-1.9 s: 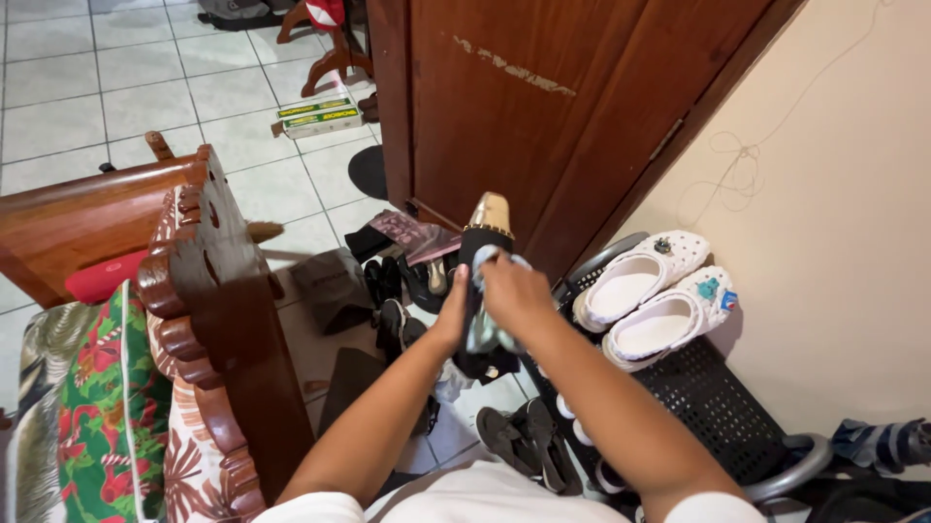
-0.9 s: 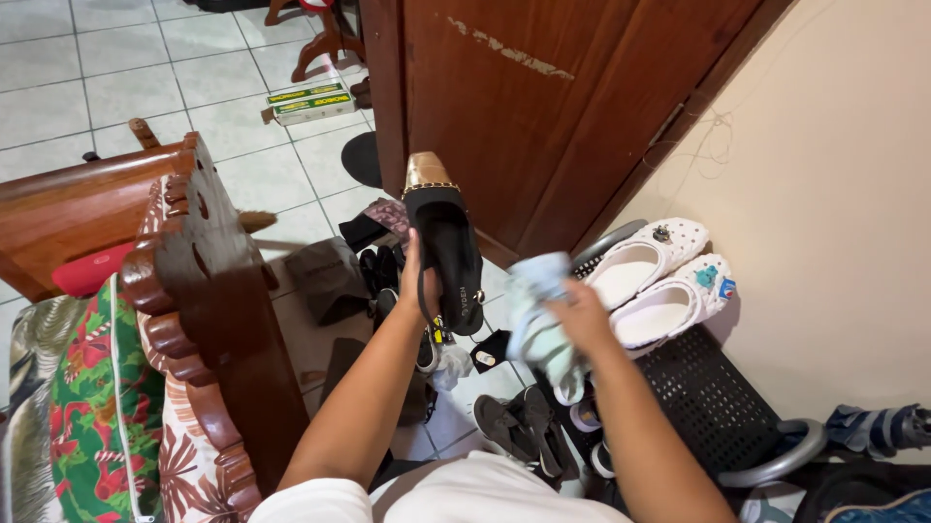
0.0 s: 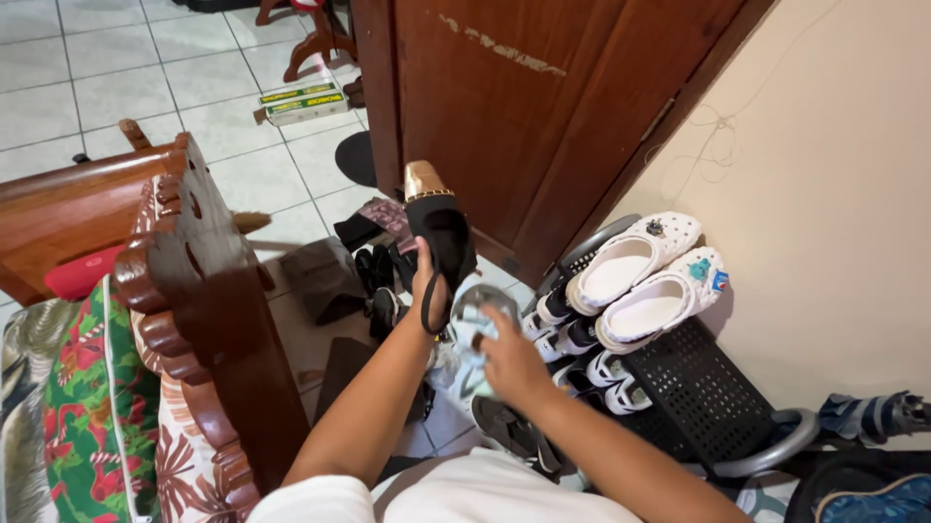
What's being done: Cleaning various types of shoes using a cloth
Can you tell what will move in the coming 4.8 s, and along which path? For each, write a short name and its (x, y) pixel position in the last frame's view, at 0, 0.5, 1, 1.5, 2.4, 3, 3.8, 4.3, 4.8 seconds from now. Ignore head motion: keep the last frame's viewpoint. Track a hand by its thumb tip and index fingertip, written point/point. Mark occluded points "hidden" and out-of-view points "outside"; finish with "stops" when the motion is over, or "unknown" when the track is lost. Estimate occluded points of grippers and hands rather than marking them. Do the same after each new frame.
light blue cloth: (474, 334) (517, 366) (483, 376) (497, 296) (521, 330) (534, 368) (513, 423) outside (597, 445)
black slingback shoe with gold toe: (438, 237) (422, 237) (427, 233) (489, 241) (457, 253) (431, 240) (487, 305) (608, 464) hidden
left hand: (418, 237)/(466, 243) (390, 227)/(447, 222) (398, 223)/(452, 219) (467, 258)/(504, 267) (425, 244)/(459, 246) (395, 228)/(457, 233) (465, 289)/(483, 302) (542, 401)/(543, 407) (597, 437)/(596, 436)
right hand: (489, 355)/(481, 340) (527, 359)/(513, 339) (505, 373)/(477, 350) (498, 314)/(495, 300) (525, 295)/(516, 281) (531, 341)/(515, 327) (494, 378)/(502, 356) (586, 491)/(589, 487) (621, 425)/(640, 445)

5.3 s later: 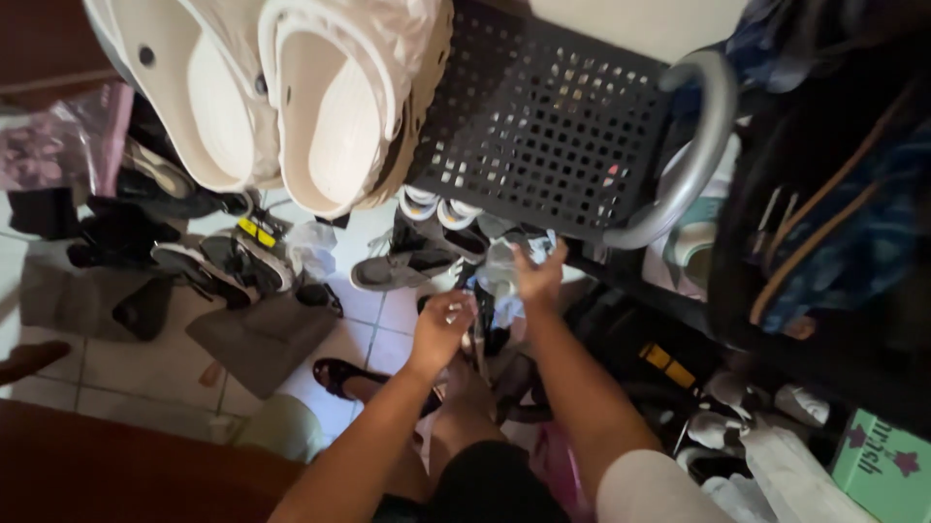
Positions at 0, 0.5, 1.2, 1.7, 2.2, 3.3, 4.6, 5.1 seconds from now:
light blue cloth: (505, 276) (481, 369) (434, 346) (403, 356) (381, 338) hidden outside outside
black slingback shoe with gold toe: hidden hidden (379, 389) (407, 386) (373, 365) outside hidden hidden
left hand: (471, 309)/(473, 302) (409, 343)/(411, 337) (376, 388)/(372, 380) (424, 366)/(413, 377) (368, 343)/(376, 346) outside unknown
right hand: (513, 247)/(561, 237) (464, 302)/(488, 271) (417, 346)/(415, 321) (394, 352)/(389, 342) (372, 334)/(368, 319) unknown

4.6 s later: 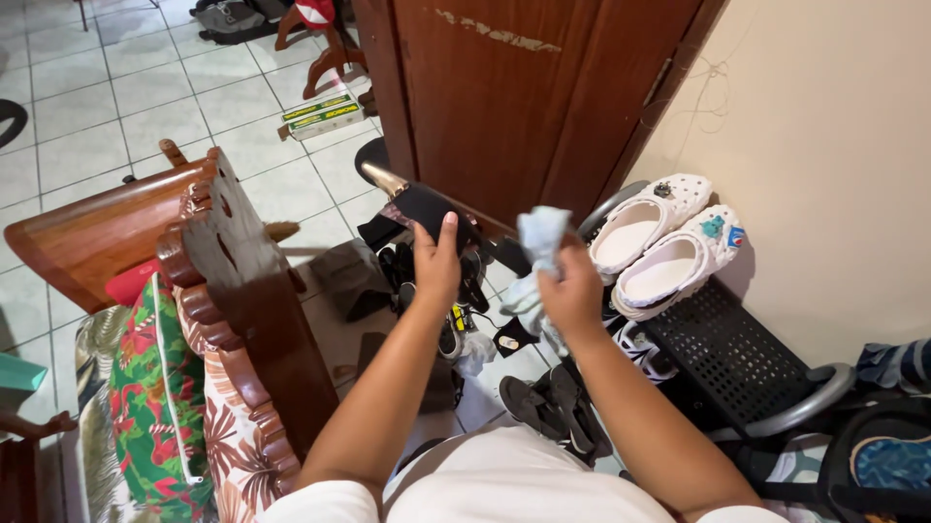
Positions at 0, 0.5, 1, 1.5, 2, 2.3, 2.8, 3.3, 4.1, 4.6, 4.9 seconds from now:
light blue cloth: (535, 269) (538, 335) (539, 336) (522, 296) (502, 271) (541, 243) (557, 258) (499, 334) (519, 346) (522, 392) (572, 384)
black slingback shoe with gold toe: (433, 214) (441, 213) (468, 212) (457, 205) (467, 291) (467, 288) (455, 270) (468, 263) (435, 251) (449, 256) (436, 262)
left hand: (453, 217)/(450, 209) (411, 209)/(423, 196) (439, 219)/(449, 194) (460, 228)/(447, 206) (491, 313)/(478, 264) (461, 318)/(473, 285) (438, 282)/(459, 272) (468, 299)/(475, 281) (421, 272)/(432, 247) (442, 274)/(444, 244) (398, 266)/(447, 250)
right hand: (547, 269)/(544, 248) (564, 288)/(540, 285) (550, 319)/(542, 260) (504, 324)/(518, 275) (515, 288)/(521, 239) (549, 227)/(543, 210) (573, 250)/(574, 233) (502, 311)/(495, 299) (532, 334)/(509, 309) (526, 366)/(518, 344) (569, 351)/(558, 337)

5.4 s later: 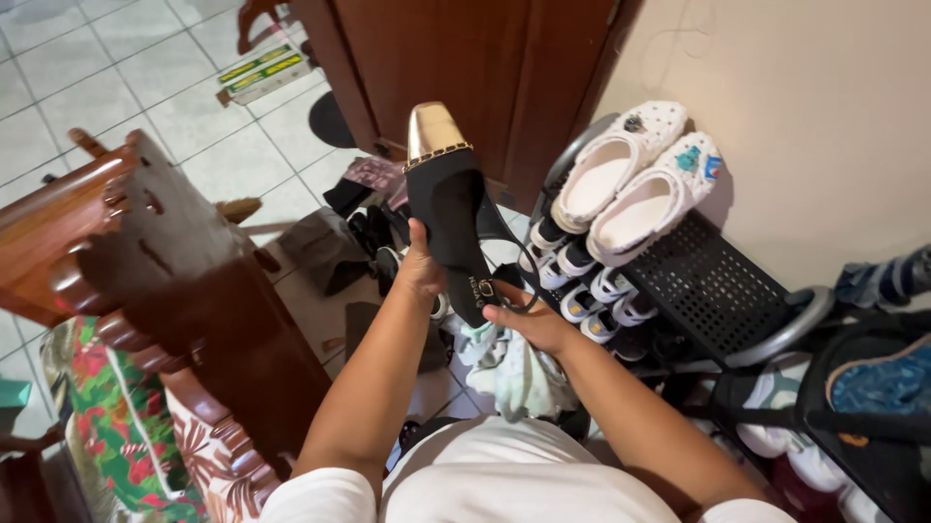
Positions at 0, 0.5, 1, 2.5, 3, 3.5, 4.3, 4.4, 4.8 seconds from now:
light blue cloth: (512, 370) (554, 410) (603, 472) (625, 386) (634, 395) (591, 383) (552, 440) (543, 434) (529, 412)
black slingback shoe with gold toe: (448, 211) (557, 276) (619, 347) hidden hidden hidden hidden hidden hidden
left hand: (407, 224)/(462, 209) (528, 309)/(548, 317) (612, 384)/(606, 380) (702, 347)/(702, 338) (700, 353)/(696, 345) (590, 331)/(583, 344) (457, 389)/(457, 380) (464, 395)/(458, 383) (475, 409)/(472, 403)
right hand: (488, 311)/(479, 286) (553, 350)/(543, 337) (603, 423)/(595, 425) (678, 375)/(678, 370) (680, 374)/(678, 375) (615, 359)/(614, 361) (540, 411)/(536, 403) (529, 408)/(536, 394) (517, 401)/(522, 376)

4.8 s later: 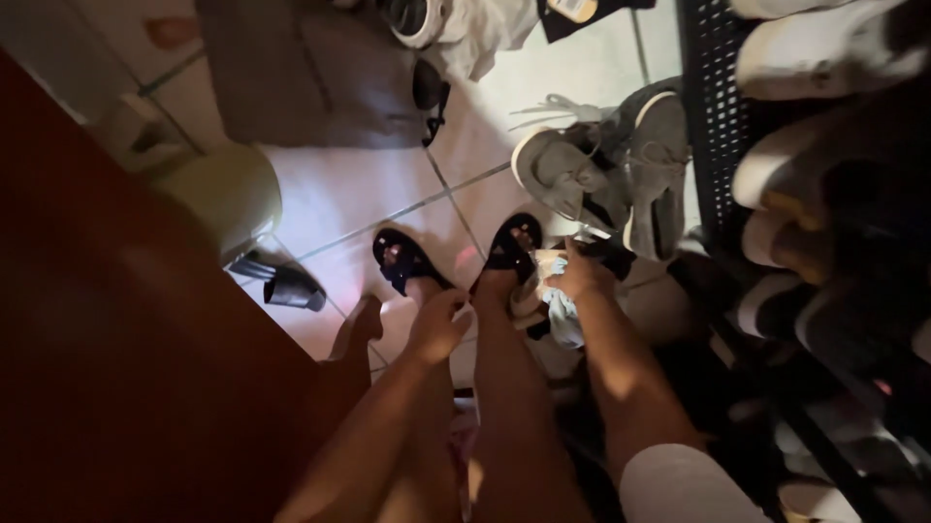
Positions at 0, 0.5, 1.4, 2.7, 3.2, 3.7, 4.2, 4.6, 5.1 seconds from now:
light blue cloth: (561, 308) (601, 365) (583, 332) (584, 214) (486, 342) (502, 336) (534, 403) (656, 318) (634, 329)
beige flat with black toe: (547, 270) (541, 286) (372, 252) (367, 207) (408, 148) (543, 158) (458, 278) (445, 321) (446, 317)
clear plastic bag: (572, 279) (571, 290) (415, 214) (498, 119) stops
left hand: (471, 315)/(467, 296) (466, 308)/(463, 293) (292, 305)/(297, 294) (336, 287)/(345, 282) (405, 285)/(399, 246) (475, 332)/(470, 286) (484, 447)/(493, 324) (458, 343)/(449, 301) (471, 339)/(449, 290)
right hand: (546, 283)/(569, 233) (581, 307)/(586, 297) (567, 260)/(579, 212) (610, 153)/(652, 151) (496, 355)/(490, 328) (462, 318)/(487, 240) (511, 385)/(492, 359) (625, 281)/(627, 273) (560, 328)/(566, 326)

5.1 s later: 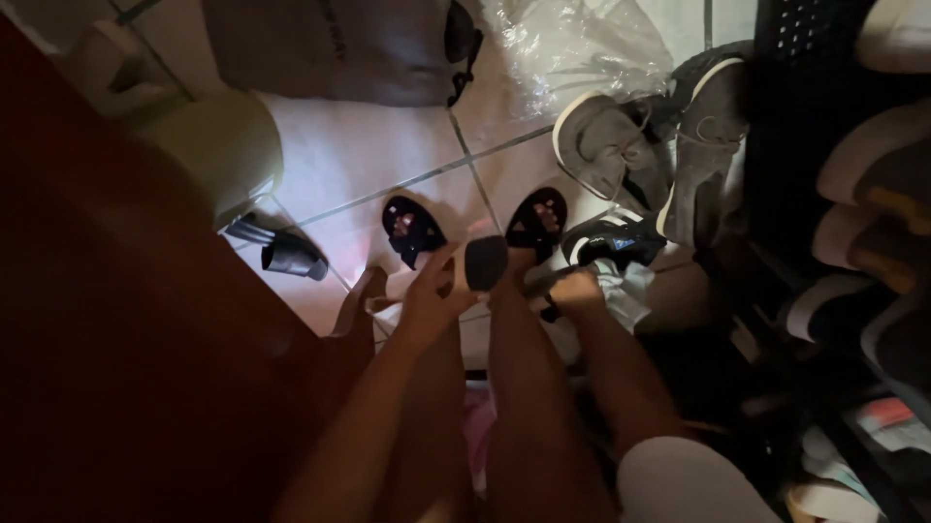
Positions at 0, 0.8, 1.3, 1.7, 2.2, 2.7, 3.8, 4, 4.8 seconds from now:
light blue cloth: (623, 295) hidden hidden hidden hidden outside hidden hidden hidden

